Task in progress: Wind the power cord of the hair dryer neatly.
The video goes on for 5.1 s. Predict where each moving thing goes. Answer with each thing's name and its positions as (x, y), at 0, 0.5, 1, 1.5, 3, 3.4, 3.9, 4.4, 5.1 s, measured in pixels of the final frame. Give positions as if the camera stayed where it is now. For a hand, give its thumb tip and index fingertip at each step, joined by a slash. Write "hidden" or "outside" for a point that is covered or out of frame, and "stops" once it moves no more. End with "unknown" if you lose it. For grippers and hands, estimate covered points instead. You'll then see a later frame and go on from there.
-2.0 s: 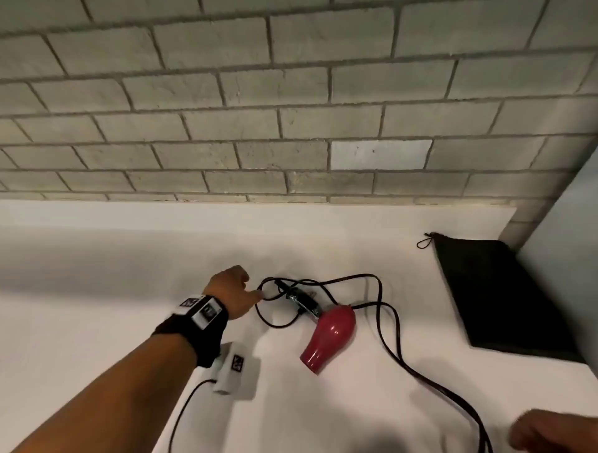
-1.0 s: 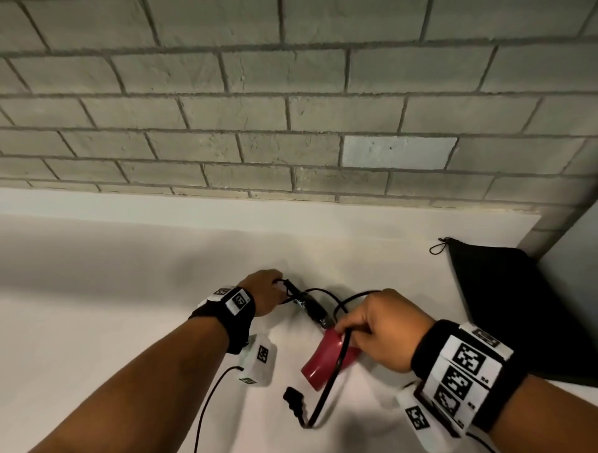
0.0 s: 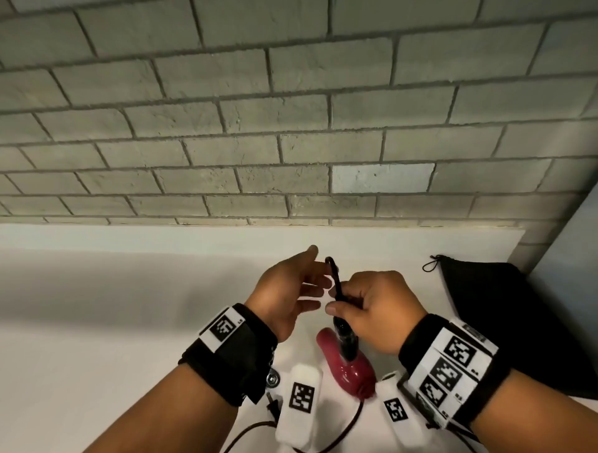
red hair dryer with black cord: (349, 367) (329, 380) (344, 395) (320, 336) (300, 347) (328, 396) (314, 339) (324, 387) (317, 363)
left hand: (315, 249)/(337, 277) (334, 227)/(365, 230) (341, 232)/(384, 232) (293, 207)/(329, 215) (352, 263)/(362, 281) (341, 242)/(382, 290) (276, 198)/(308, 205) (328, 232)/(366, 293) (276, 198)/(298, 194)
right hand: (325, 304)/(332, 309) (375, 271)/(363, 261) (323, 248)/(318, 227) (340, 324)/(333, 315) (327, 304)/(342, 305) (332, 241)/(326, 243) (335, 326)/(326, 318) (324, 240)/(326, 239) (308, 307)/(309, 332)

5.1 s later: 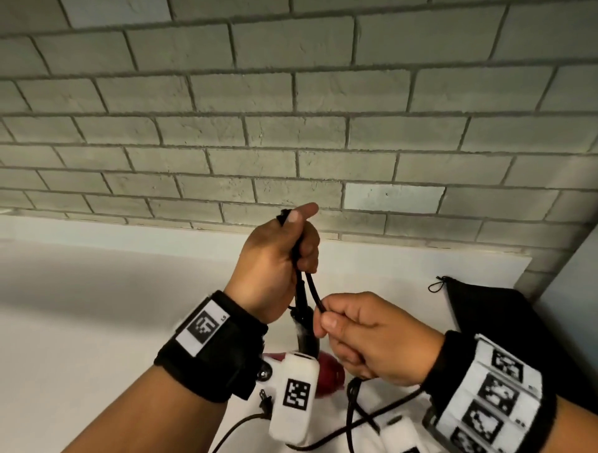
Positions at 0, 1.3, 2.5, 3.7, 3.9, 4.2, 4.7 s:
red hair dryer with black cord: (323, 372) (329, 404) (313, 337) (321, 358) (316, 362) (277, 354) (340, 381)
left hand: (299, 210)/(318, 207) (343, 242)/(372, 277) (352, 228)/(335, 288) (343, 234)/(336, 287) (358, 271)/(351, 317) (368, 302)/(351, 339) (364, 262)/(385, 317)
right hand: (321, 314)/(322, 338) (324, 210)/(331, 239) (346, 248)/(350, 264) (345, 242)/(336, 258) (344, 279)/(351, 294) (363, 292)/(372, 305) (349, 249)/(371, 281)

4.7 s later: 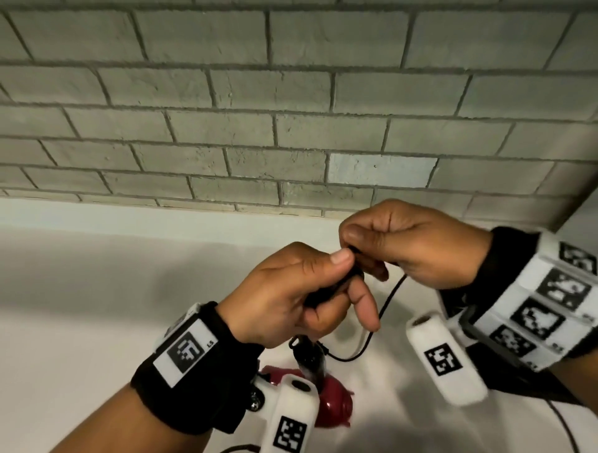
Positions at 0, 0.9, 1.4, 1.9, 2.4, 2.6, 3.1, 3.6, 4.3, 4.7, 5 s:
red hair dryer with black cord: (327, 397) (313, 323) (312, 298) (294, 370) (283, 384) (291, 359) (326, 396) (300, 349) (286, 339) (276, 331) (311, 383)
left hand: (356, 250)/(380, 314) (299, 154)/(327, 155) (359, 216)/(339, 231) (328, 229)/(328, 299) (327, 229)/(336, 273) (343, 238)/(372, 272) (318, 199)/(390, 249) (234, 125)/(313, 139) (319, 211)/(314, 268) (361, 258)/(327, 287) (339, 228)/(340, 286)
right hand: (336, 233)/(362, 270) (324, 253)/(316, 255) (351, 262)/(352, 281) (317, 238)/(314, 245) (310, 198)/(355, 230) (316, 191)/(367, 238) (332, 173)/(315, 262) (309, 243)/(296, 251) (339, 228)/(340, 248) (335, 227)/(384, 241) (337, 188)/(366, 238)

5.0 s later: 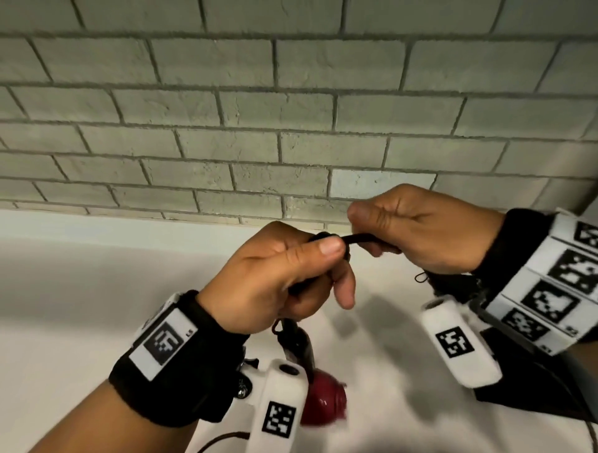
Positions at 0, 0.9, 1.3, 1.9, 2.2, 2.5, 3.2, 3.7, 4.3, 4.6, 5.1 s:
red hair dryer with black cord: (320, 392) (351, 416) (331, 327) (273, 326) (348, 342) (308, 330) (306, 316) (358, 357) (317, 331) (348, 333) (308, 317)
left hand: (346, 243)/(346, 299) (333, 190)/(341, 262) (341, 201)/(367, 220) (294, 168)/(300, 196) (323, 181)/(336, 207) (335, 183)/(358, 207) (314, 177)/(319, 206) (342, 178)/(344, 206) (343, 189)/(370, 217) (347, 180)/(365, 208) (312, 170)/(323, 196)
right hand: (343, 206)/(370, 253) (355, 197)/(338, 260) (363, 164)/(346, 211) (387, 252)/(398, 275) (383, 198)/(360, 201) (347, 223)/(350, 207) (366, 292)/(361, 286) (394, 255)/(380, 249) (363, 226)/(345, 217) (349, 239)/(355, 243) (367, 265)/(378, 295)

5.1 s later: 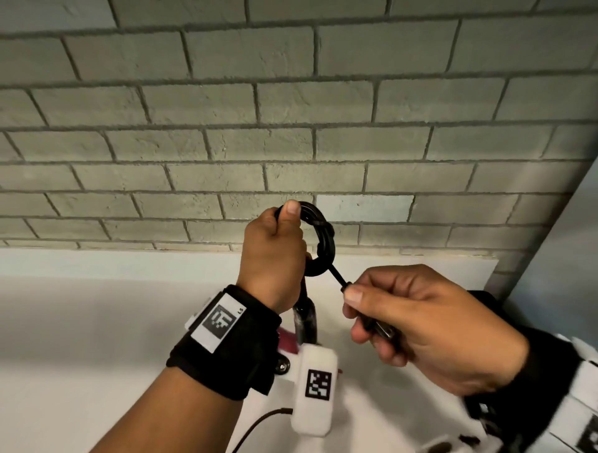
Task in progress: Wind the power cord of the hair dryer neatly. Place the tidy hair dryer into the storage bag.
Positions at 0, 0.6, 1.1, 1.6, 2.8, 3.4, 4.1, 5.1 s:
red hair dryer with black cord: (294, 343) (331, 363) (358, 369) (361, 385) (414, 374) (421, 401) stops
black drawstring storage bag: (495, 308) (495, 308) (495, 308) (495, 308) (495, 308) (486, 332) (425, 310) (330, 282)
left hand: (290, 201)/(301, 225) (321, 219)/(342, 235) (322, 224)/(345, 234) (343, 242)/(352, 266) (335, 360)/(340, 373) (258, 321)/(267, 333) (389, 315)/(390, 296) (307, 248)/(304, 249)
right hand: (340, 290)/(352, 318) (335, 286)/(342, 263) (344, 278)/(372, 249) (350, 373)/(341, 356) (385, 433)/(378, 407) (462, 372)/(470, 366) (409, 289)/(403, 294) (336, 219)/(334, 220)

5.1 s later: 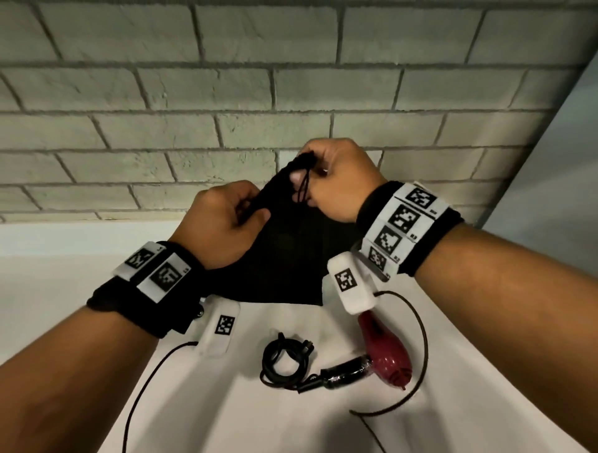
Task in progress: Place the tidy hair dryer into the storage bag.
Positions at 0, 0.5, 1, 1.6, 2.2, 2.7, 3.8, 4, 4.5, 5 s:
red hair dryer with black cord: (383, 353) (383, 353) (383, 353) (383, 353) (379, 345) (341, 294) (305, 270) (305, 273) (336, 322) hidden
black drawstring storage bag: (285, 243) (265, 260) (255, 221) (280, 241) (265, 242) (258, 247) (273, 266) (314, 280) (298, 279) (316, 289)
left hand: (265, 209)/(261, 209) (273, 216)/(279, 214) (229, 183)/(245, 177) (273, 257)/(290, 208) (249, 241)/(256, 205) (243, 242)/(252, 213) (278, 279)/(301, 233) (282, 295)/(317, 241) (299, 330)/(353, 268) (330, 328)/(355, 267)
right hand: (296, 174)/(294, 175) (259, 196)/(273, 215) (292, 200)/(296, 205) (274, 269)/(275, 264) (298, 382)/(336, 353) (296, 361)/(327, 324) (350, 351)/(343, 321) (343, 351)/(330, 326) (342, 335)/(332, 323) (331, 319)/(324, 318)

